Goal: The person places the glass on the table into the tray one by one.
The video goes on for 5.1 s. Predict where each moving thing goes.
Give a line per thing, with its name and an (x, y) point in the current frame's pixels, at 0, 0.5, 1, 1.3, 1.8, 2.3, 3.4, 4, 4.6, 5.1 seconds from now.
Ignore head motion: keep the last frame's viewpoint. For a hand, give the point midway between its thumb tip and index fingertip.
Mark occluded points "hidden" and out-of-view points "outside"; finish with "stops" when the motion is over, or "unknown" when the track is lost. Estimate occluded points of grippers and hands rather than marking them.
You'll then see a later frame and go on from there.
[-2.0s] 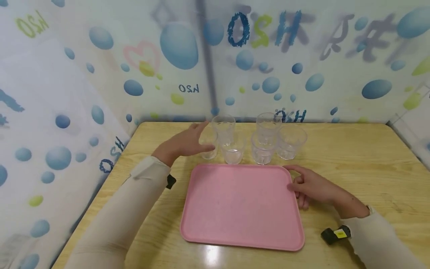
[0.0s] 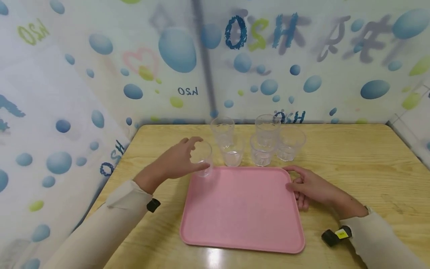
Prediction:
clear glass cup: (202, 158) (205, 168) stops
clear glass cup: (232, 151) (232, 151) (232, 151) (232, 151) (232, 151) (233, 150) (233, 150) (230, 144) (221, 163) (212, 188)
left hand: (203, 153) (207, 162) (206, 164) (210, 161) (227, 145) (233, 143) (232, 141) (229, 138) (222, 157) (215, 186)

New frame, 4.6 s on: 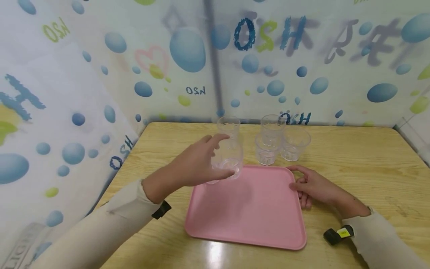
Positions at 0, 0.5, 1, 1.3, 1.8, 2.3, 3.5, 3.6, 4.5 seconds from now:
clear glass cup: (227, 160) (218, 183) (207, 199) stops
clear glass cup: (229, 131) (229, 131) (229, 131) (229, 131) (229, 131) (229, 131) (234, 130) (233, 131) (232, 140)
left hand: (228, 154) (221, 181) (209, 195) (206, 196) (206, 176) (222, 135) (236, 125) (236, 124) (234, 135)

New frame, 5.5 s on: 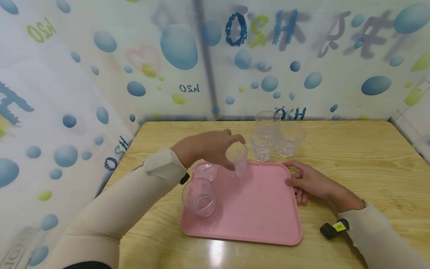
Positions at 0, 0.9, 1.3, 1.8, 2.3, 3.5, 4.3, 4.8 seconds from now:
clear glass cup: (290, 141) (290, 141) (290, 141) (290, 141) (290, 141) (289, 141) (298, 145) (273, 160)
left hand: (237, 157) (241, 160) (207, 136) (189, 156) (197, 171) (197, 168) (197, 165) (197, 165)
right hand: (279, 173) (278, 173) (278, 173) (278, 173) (277, 173) (288, 133) (294, 135) (268, 151)

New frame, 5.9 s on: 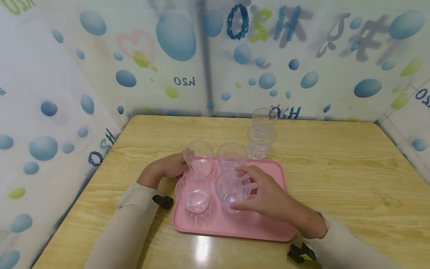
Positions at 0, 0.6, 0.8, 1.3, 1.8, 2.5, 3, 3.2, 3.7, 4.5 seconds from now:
clear glass cup: (260, 143) (260, 143) (260, 143) (260, 143) (260, 143) (260, 143) (259, 143) (259, 143) (262, 143) (266, 160)
right hand: (229, 186) (227, 187) (227, 187) (227, 188) (232, 178) (259, 135) (255, 133) (255, 133) (259, 134) (261, 151)

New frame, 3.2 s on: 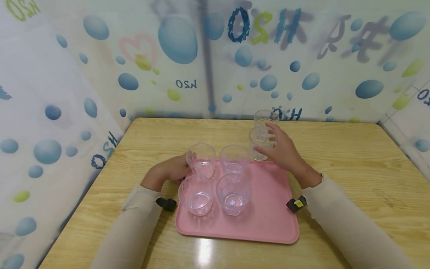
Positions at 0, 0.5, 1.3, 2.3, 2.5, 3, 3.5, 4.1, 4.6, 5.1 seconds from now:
clear glass cup: (261, 144) (265, 145) (269, 162) (267, 164) stops
right hand: (257, 135) (261, 136) (263, 153) (263, 156) (263, 158) (262, 158) (264, 154) (275, 124) (270, 119) (265, 120)

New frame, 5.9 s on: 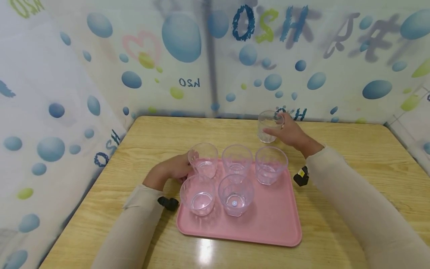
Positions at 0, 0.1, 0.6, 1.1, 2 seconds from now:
clear glass cup: (270, 126) (271, 126) (281, 127) (300, 124) (293, 164)
right hand: (268, 121) (269, 121) (280, 121) (301, 117) (291, 159)

